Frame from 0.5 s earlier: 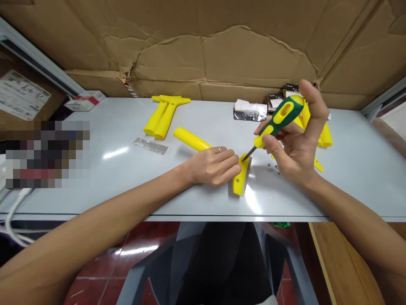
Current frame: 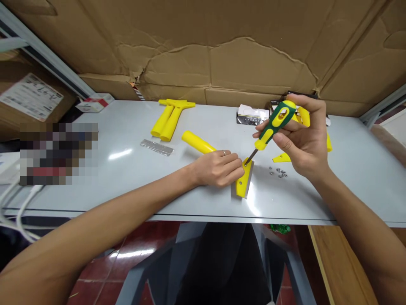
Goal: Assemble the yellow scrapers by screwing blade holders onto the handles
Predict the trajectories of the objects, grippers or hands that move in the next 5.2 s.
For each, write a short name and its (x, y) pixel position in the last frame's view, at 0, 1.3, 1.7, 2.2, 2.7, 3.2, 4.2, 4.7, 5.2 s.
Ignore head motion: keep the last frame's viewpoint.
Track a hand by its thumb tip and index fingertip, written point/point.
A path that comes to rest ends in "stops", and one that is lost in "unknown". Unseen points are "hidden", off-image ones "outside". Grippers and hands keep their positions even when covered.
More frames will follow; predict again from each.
green and yellow screwdriver: (271, 130) (285, 132) (292, 121) (277, 131) (276, 130) (273, 134) (267, 131) (272, 134) hidden
right hand: (274, 143)/(289, 103) (269, 143)/(304, 98) (292, 126)/(322, 81) (276, 138)/(291, 95) (284, 140)/(284, 97) (279, 145)/(300, 93) (263, 150)/(284, 100) (258, 149)/(288, 104) unknown

